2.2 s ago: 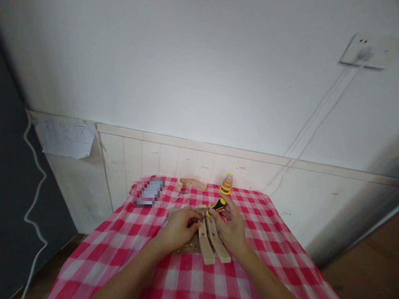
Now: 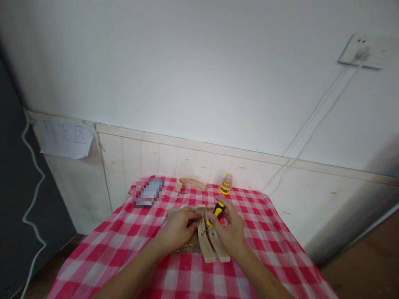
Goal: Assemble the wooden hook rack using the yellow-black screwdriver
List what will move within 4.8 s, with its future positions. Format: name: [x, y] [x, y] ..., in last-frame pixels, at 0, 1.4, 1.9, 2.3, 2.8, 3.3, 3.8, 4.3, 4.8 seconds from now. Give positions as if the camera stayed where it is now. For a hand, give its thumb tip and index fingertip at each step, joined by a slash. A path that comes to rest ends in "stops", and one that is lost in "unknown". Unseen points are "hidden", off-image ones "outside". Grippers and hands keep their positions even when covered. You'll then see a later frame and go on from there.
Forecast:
yellow-black screwdriver: [215, 214] [213, 215] [215, 208] [212, 208] [212, 208] [208, 208] [211, 208] [212, 210] [216, 214]
right hand: [210, 212]/[214, 198] [210, 212]/[212, 202] [214, 206]/[217, 193] [212, 207]/[214, 192] [214, 209]/[212, 196] [210, 209]/[205, 197] [210, 209]/[211, 197] [209, 210]/[211, 200] [213, 211]/[215, 199]

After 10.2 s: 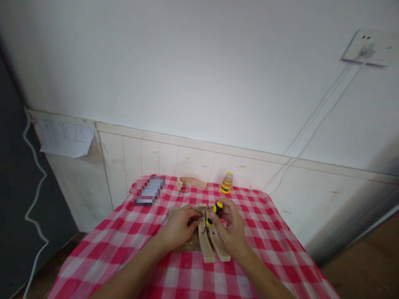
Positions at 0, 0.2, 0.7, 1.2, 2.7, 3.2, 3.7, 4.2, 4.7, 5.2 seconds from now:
yellow-black screwdriver: [215, 213] [214, 213] [213, 213] [212, 213] [211, 206] stops
right hand: [213, 212]/[216, 201] [212, 213]/[214, 202] [211, 213]/[212, 200] [209, 212]/[213, 201] [211, 208]/[213, 191] [208, 209]/[209, 199] [207, 209]/[209, 198] [212, 208]/[210, 193] stops

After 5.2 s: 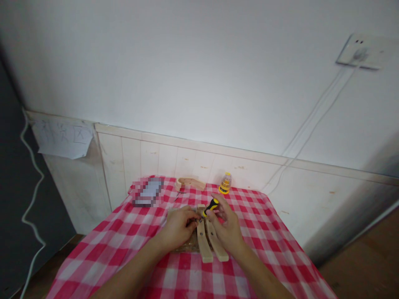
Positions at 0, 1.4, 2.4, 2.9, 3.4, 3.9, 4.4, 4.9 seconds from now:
yellow-black screwdriver: [211, 207] [209, 207] [210, 207] [215, 207] [215, 211] [212, 213] stops
right hand: [209, 210]/[210, 195] [208, 210]/[208, 196] [208, 209]/[210, 196] [215, 207]/[220, 193] [212, 210]/[216, 198] [209, 213]/[212, 199] [212, 216]/[211, 203] [211, 214]/[212, 202]

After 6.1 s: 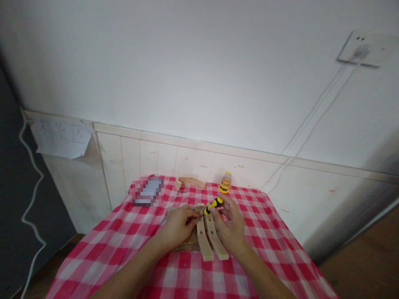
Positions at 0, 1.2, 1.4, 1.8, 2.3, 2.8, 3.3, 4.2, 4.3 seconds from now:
right hand: [213, 206]/[216, 195] [209, 208]/[211, 196] [208, 208]/[211, 197] [208, 209]/[210, 197] [210, 210]/[208, 196] [209, 209]/[209, 196] [211, 210]/[213, 196] [208, 213]/[210, 199] [208, 213]/[211, 200]

